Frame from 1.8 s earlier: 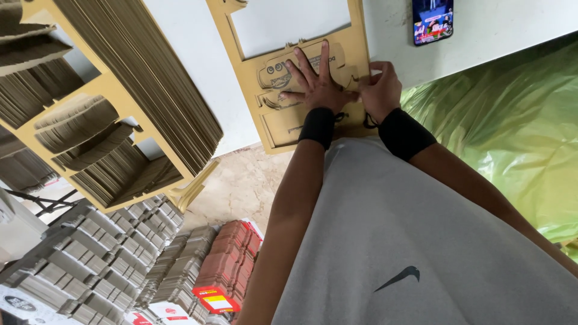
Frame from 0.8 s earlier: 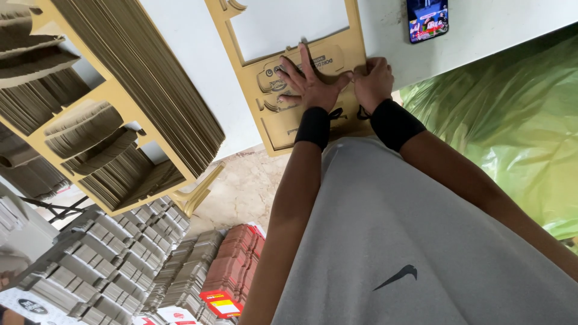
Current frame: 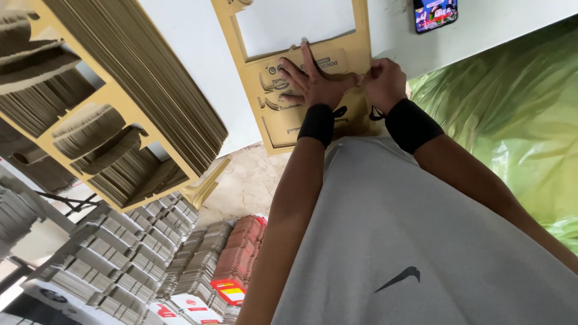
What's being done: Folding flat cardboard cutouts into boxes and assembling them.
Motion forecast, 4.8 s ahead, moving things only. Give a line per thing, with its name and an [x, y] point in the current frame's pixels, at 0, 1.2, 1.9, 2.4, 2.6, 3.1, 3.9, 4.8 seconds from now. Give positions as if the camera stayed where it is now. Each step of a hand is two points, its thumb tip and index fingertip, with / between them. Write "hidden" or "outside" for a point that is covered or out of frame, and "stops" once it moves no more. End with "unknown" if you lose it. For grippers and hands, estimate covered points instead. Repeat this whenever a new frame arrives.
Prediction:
left hand: [358, 81]/[301, 42] [345, 86]/[295, 45] [360, 94]/[318, 49] [365, 99]/[320, 48] [340, 88]/[308, 48] [355, 77]/[295, 48] [353, 76]/[295, 48] [342, 64]/[292, 52]
right hand: [368, 76]/[366, 74] [358, 86]/[372, 73] [364, 77]/[354, 95] [365, 76]/[365, 91] [365, 76]/[361, 93] [366, 76]/[367, 89] [360, 66]/[360, 82] [361, 57]/[377, 55]

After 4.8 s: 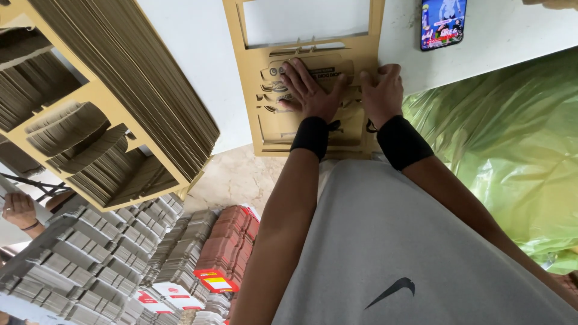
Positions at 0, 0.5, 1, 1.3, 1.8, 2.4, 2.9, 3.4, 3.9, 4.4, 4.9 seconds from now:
brown cardboard cutout frames: [307, 45] [307, 43] [307, 42] [307, 37] [306, 38] [308, 39] [307, 36] [305, 38] [313, 32] [308, 56] [308, 54]
left hand: [346, 76]/[295, 58] [345, 78]/[290, 62] [349, 79]/[291, 63] [347, 76]/[292, 63] [340, 78]/[293, 64] [340, 91]/[294, 63] [270, 76]/[267, 56] [261, 55]/[244, 37] [264, 46]/[251, 28] [258, 74]/[250, 61] [269, 80]/[257, 65]
right hand: [366, 72]/[382, 70] [364, 79]/[376, 72] [354, 87]/[357, 86] [354, 83]/[356, 90] [356, 78]/[362, 86] [362, 72]/[362, 77] [365, 69]/[376, 82] [363, 72]/[376, 84] [371, 77]/[408, 34] [376, 85]/[386, 55] [352, 89]/[372, 61]

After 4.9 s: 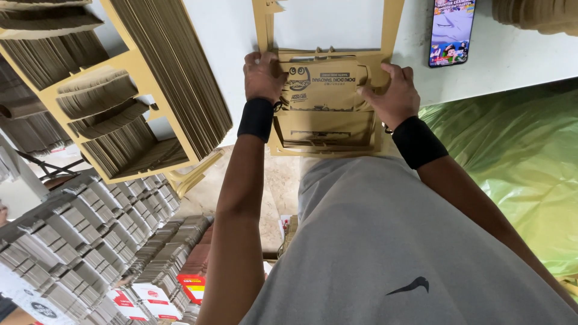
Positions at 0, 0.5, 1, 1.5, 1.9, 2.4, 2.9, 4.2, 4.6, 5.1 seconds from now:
brown cardboard cutout frames: [325, 54] [324, 54] [325, 52] [326, 52] [327, 53] [328, 52] [329, 54] [335, 61] [351, 71] [349, 54]
left hand: [286, 76]/[276, 61] [285, 77]/[275, 61] [287, 65]/[280, 50] [290, 65]/[284, 48] [290, 66]/[281, 36] [289, 63]/[283, 46] [284, 65]/[286, 48] [293, 74]/[297, 56] [298, 88]/[302, 65] [275, 90]/[276, 72]
right hand: [362, 89]/[383, 67] [365, 87]/[383, 67] [377, 85]/[385, 71] [366, 67]/[373, 54] [367, 68]/[370, 55] [366, 70]/[371, 55] [370, 58]/[374, 55] [372, 73]/[378, 56] [396, 84]/[408, 68] [423, 51]/[456, 33]

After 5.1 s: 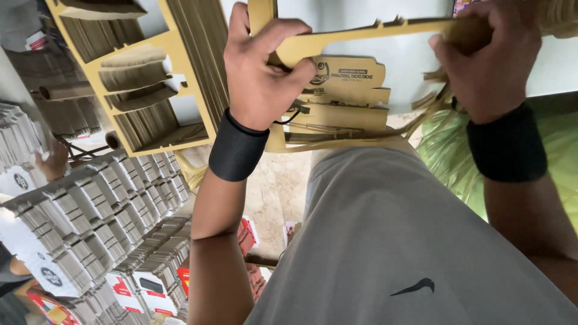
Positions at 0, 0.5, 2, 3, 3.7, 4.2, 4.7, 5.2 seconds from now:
brown cardboard cutout frames: [370, 32] [345, 44] [319, 35] [363, 9] [361, 15] [358, 24] [309, 45] [318, 70]
left hand: [301, 54]/[304, 34] [249, 8]/[219, 47] [226, 13]/[204, 54] [277, 53]/[289, 25] [297, 48]/[277, 29] [288, 51]/[277, 28] [233, 44]/[220, 46] [212, 87]/[207, 126]

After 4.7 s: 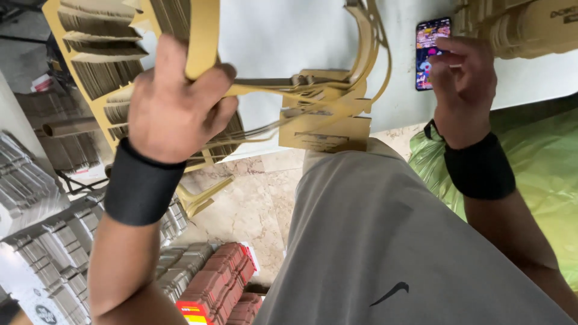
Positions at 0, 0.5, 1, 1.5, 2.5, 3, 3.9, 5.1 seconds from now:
brown cardboard cutout frames: [289, 77] [299, 96] [308, 92] [300, 88] [310, 73] [306, 71] [316, 53] [294, 90]
left hand: [225, 79]/[215, 81] [209, 115]/[204, 147] [213, 125]/[214, 150] [216, 105]/[218, 137] [247, 93]/[237, 72] [242, 92]/[234, 76] [257, 82]/[241, 63] [204, 76]/[179, 99]
right hand: [438, 63]/[438, 43] [389, 106]/[383, 92] [406, 102]/[423, 93] [410, 130]/[411, 119] [361, 88]/[375, 54] [364, 79]/[373, 55] [377, 54]/[391, 43] unknown

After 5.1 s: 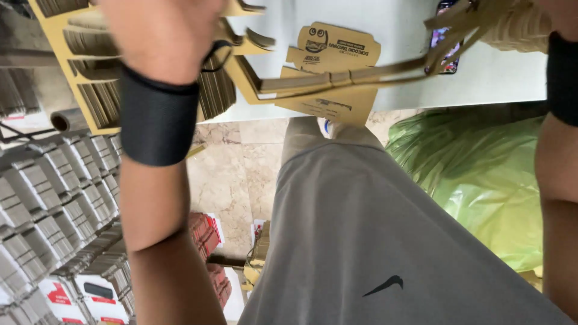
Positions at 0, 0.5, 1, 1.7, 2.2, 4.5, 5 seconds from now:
brown cardboard cutout frames: [339, 32] [179, 24] [5, 16] outside [120, 8] outside outside

